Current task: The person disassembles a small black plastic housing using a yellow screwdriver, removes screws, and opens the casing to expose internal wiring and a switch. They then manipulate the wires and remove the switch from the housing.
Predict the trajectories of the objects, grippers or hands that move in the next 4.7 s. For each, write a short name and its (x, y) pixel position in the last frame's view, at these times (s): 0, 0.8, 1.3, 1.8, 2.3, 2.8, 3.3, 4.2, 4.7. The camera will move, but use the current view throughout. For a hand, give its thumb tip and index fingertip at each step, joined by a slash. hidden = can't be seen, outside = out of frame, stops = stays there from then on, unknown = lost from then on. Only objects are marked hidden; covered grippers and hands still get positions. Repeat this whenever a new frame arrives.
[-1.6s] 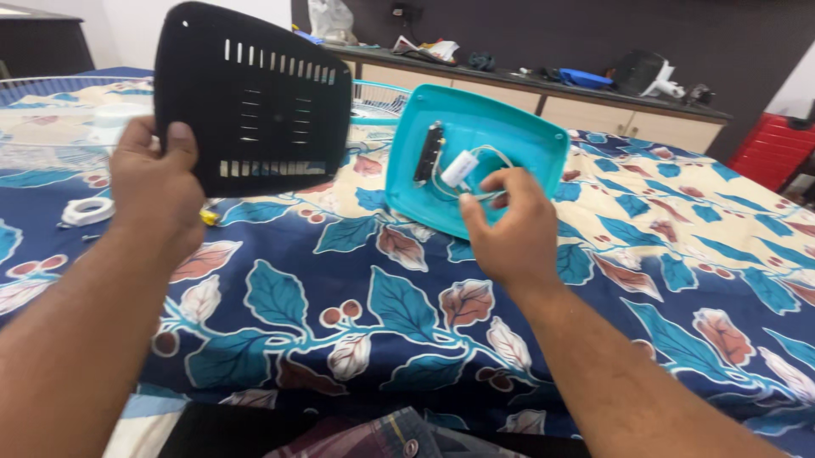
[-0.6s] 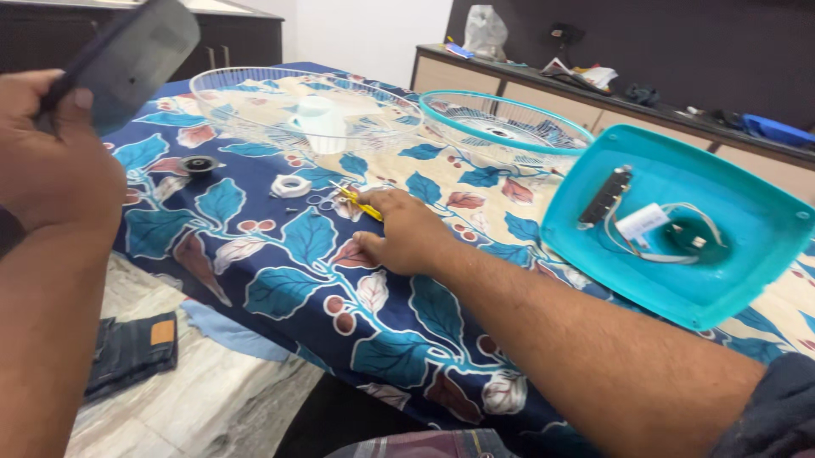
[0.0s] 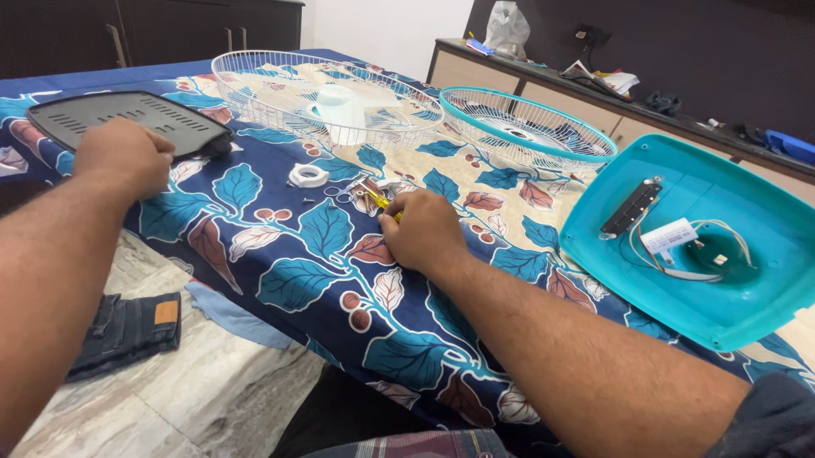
black vented cover plate: (127, 122) (200, 145) hidden hidden hidden hidden hidden hidden hidden
teal plastic fan base: (694, 242) (694, 242) (694, 242) (694, 242) (709, 239) stops
yellow screwdriver: (379, 201) (449, 203) (567, 235) (589, 258) (613, 268) (623, 264) (623, 261) (625, 268) (633, 265)
left hand: (164, 164)/(171, 150) (466, 202)/(468, 218) (602, 263)/(589, 242) (615, 280)/(615, 252) (638, 288)/(636, 270) (647, 284)/(643, 266) (646, 281)/(641, 267) (665, 298)/(624, 285) (663, 280)/(646, 315)
right hand: (382, 220)/(389, 218) (466, 217)/(471, 223) (570, 274)/(570, 272) (810, 271)/outside (754, 295)/(763, 289) (758, 298)/(769, 290) (759, 300)/(772, 291) (751, 303)/(777, 287) (751, 303)/(774, 290)

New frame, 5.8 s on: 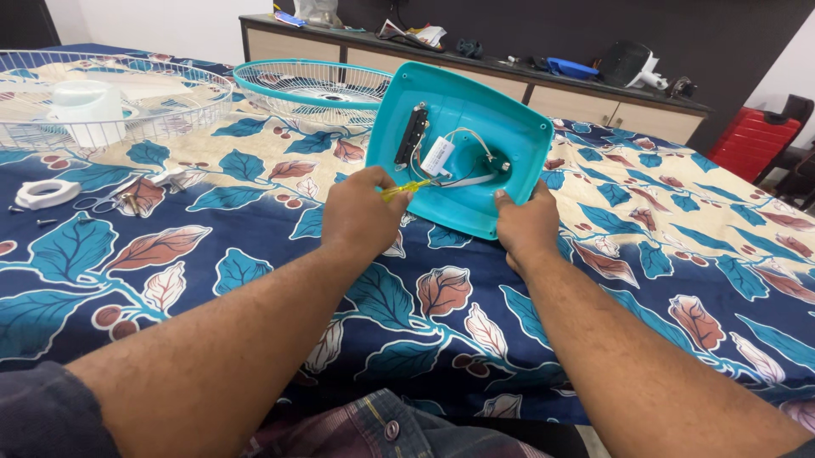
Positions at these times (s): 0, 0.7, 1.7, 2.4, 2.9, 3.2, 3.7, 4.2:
yellow screwdriver: (406, 188) (407, 190) (418, 182) (414, 187) (411, 188) (400, 196) (407, 181) (369, 151)
left hand: (406, 199)/(392, 202) (418, 188)/(394, 192) (415, 180)/(393, 193) (410, 184)/(385, 199) (409, 183)/(385, 208) (415, 193)/(400, 188) (405, 189)/(390, 184) (358, 161)/(356, 176)
right hand: (498, 193)/(511, 177) (479, 172)/(503, 171) (434, 172)/(414, 183) (430, 174)/(407, 182) (425, 177)/(406, 182) (427, 175)/(404, 186) (409, 187)/(395, 188) (438, 174)/(449, 189)

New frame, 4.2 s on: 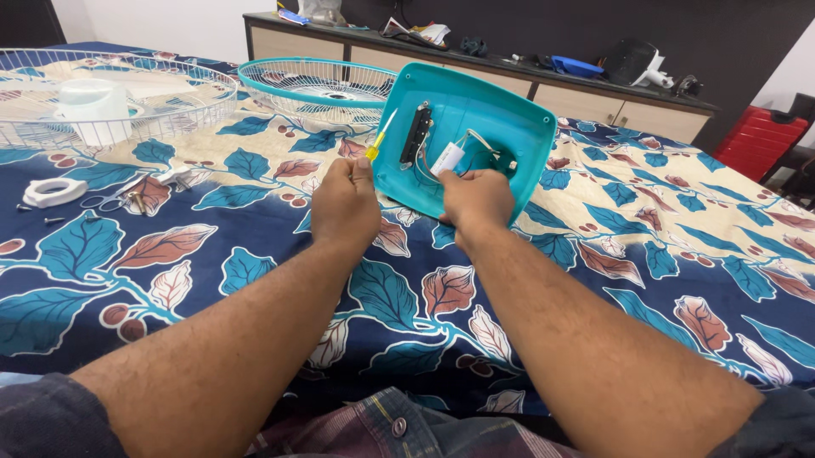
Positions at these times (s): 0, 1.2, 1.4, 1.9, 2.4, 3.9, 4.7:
yellow screwdriver: (374, 149) (348, 156) (323, 153) (340, 161) (278, 166) (282, 208) (282, 208)
white cylindrical capacitor: (447, 160) (370, 207) (360, 196) (344, 200) (327, 203) (327, 203) hidden
left hand: (363, 159)/(361, 174) (357, 163)/(346, 183) (337, 160)/(330, 177) (339, 184)/(325, 161) (279, 177)/(249, 174) (203, 182)/(186, 182) (383, 208)/(382, 210)
right hand: (443, 173)/(454, 187) (414, 199)/(423, 195) (408, 202)/(426, 200) (389, 220)/(399, 216) (380, 222)/(394, 218) (375, 210)/(396, 197) (393, 204)/(396, 202)

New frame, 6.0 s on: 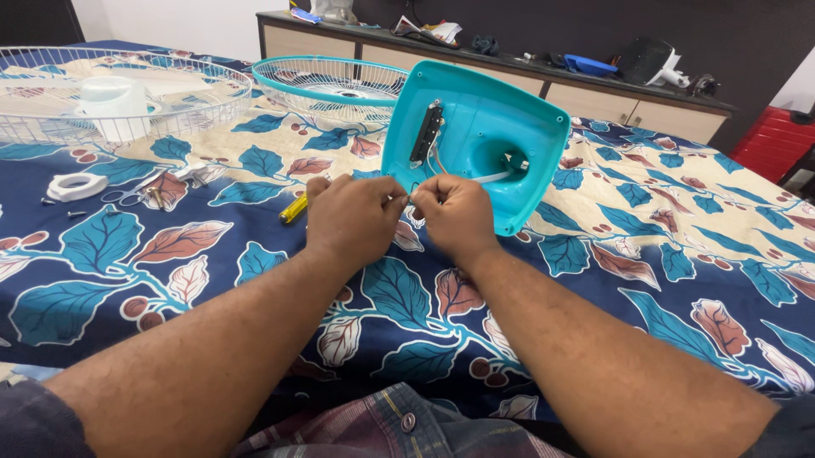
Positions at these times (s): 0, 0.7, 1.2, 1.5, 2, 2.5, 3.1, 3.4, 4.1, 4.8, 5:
white cylindrical capacitor: hidden hidden hidden hidden hidden hidden hidden hidden (327, 197) (183, 181) (159, 164)
left hand: (403, 199)/(400, 205) (406, 208)/(416, 178) (408, 207)/(406, 206) (409, 210)/(404, 209) (413, 215)/(408, 214) (416, 217)/(409, 215) (418, 217)/(410, 213) (407, 234)/(375, 144) (295, 154)/(303, 163) (82, 196)/(74, 192) (60, 186)/(52, 180)
right hand: (417, 192)/(414, 198) (420, 203)/(419, 211) (435, 196)/(433, 205) (415, 212)/(419, 207) (431, 183)/(429, 207) (419, 192)/(429, 213) (418, 187)/(430, 211) (480, 163)/(449, 205) (299, 212)/(319, 150) (184, 188)/(158, 170) (155, 166)/(133, 150)

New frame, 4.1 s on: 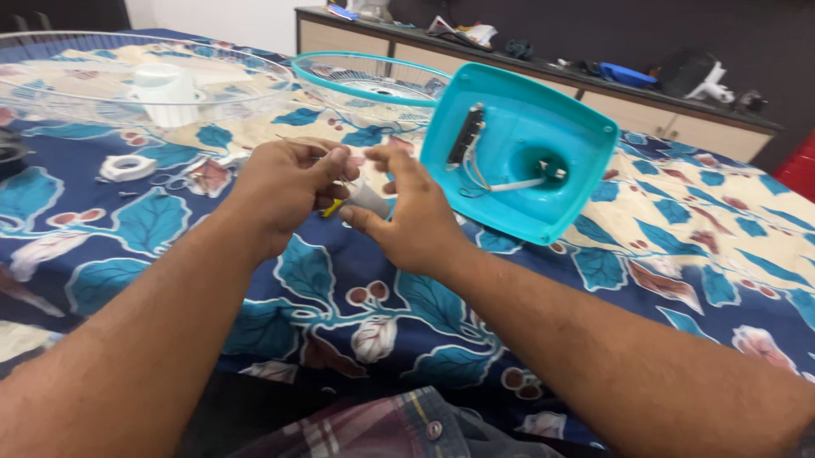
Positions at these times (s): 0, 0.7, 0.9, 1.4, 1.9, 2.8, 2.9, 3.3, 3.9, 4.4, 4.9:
teal plastic fan base: (518, 153) (518, 153) (518, 153) (518, 153) (518, 153) (518, 153) (518, 153) (518, 153) (514, 156) (538, 160) (546, 148)
yellow screwdriver: (332, 206) (332, 206) (332, 206) (332, 206) (332, 206) (332, 206) (336, 202) (352, 187) (360, 167) (369, 165) (416, 169)
white cylindrical capacitor: (368, 198) (237, 177) (218, 159) (171, 148) (150, 153) stops
left hand: (343, 156)/(349, 164) (140, 186)/(132, 181) (121, 175)/(113, 169) (100, 176)/(90, 173) (106, 171)/(92, 169) (359, 159)/(348, 155) (388, 184)/(372, 165) (345, 201)/(341, 182) (352, 170)/(343, 149) (356, 171)/(350, 159) (416, 189)/(406, 167)
right hand: (345, 213)/(368, 153) (233, 183)/(210, 164) (206, 160)/(188, 144) (173, 160)/(142, 137) (209, 171)/(205, 152) (439, 160)/(437, 150) (471, 167)/(471, 156) (490, 218)/(504, 175) (576, 182)/(579, 190) (596, 184)/(591, 188) (574, 147)/(587, 150)

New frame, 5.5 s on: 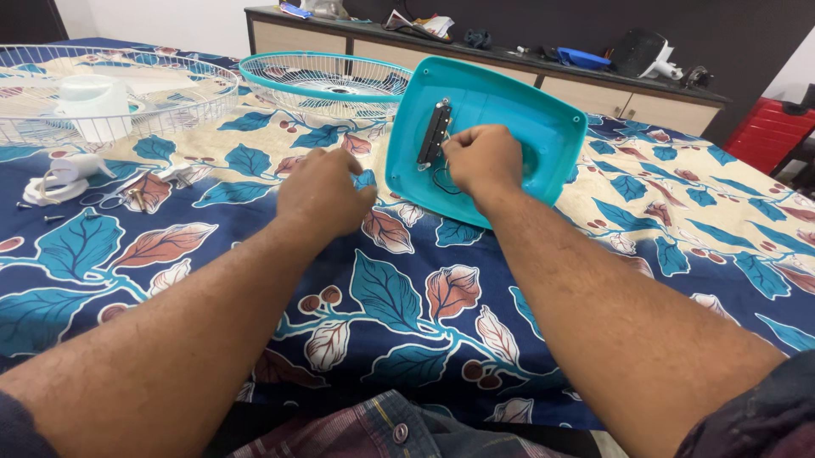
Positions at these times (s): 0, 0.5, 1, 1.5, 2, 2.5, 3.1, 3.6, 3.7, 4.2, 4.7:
white-sleeved wire bundle: (446, 165) (449, 167) (456, 158) (451, 146) (451, 146) (454, 159) (456, 189) (467, 186) (462, 186) (450, 183) (447, 183)
left hand: (371, 191)/(354, 168) (434, 150)/(430, 165) (448, 153)/(447, 154) (447, 150)/(449, 152) (449, 153)/(450, 158) (449, 167)/(444, 163) (435, 208)/(433, 206) (422, 214)/(439, 215) (419, 221)/(439, 223) (423, 224)/(444, 226) (420, 227)/(442, 228)
right hand: (446, 145)/(448, 148) (443, 143)/(445, 151) (454, 129)/(456, 141) (464, 126)/(463, 132) (459, 127)/(458, 130) (462, 127)/(458, 145) (468, 172)/(470, 199) (486, 162)/(492, 165) (477, 158)/(481, 154) (449, 152)/(446, 163) (443, 155)/(462, 189)

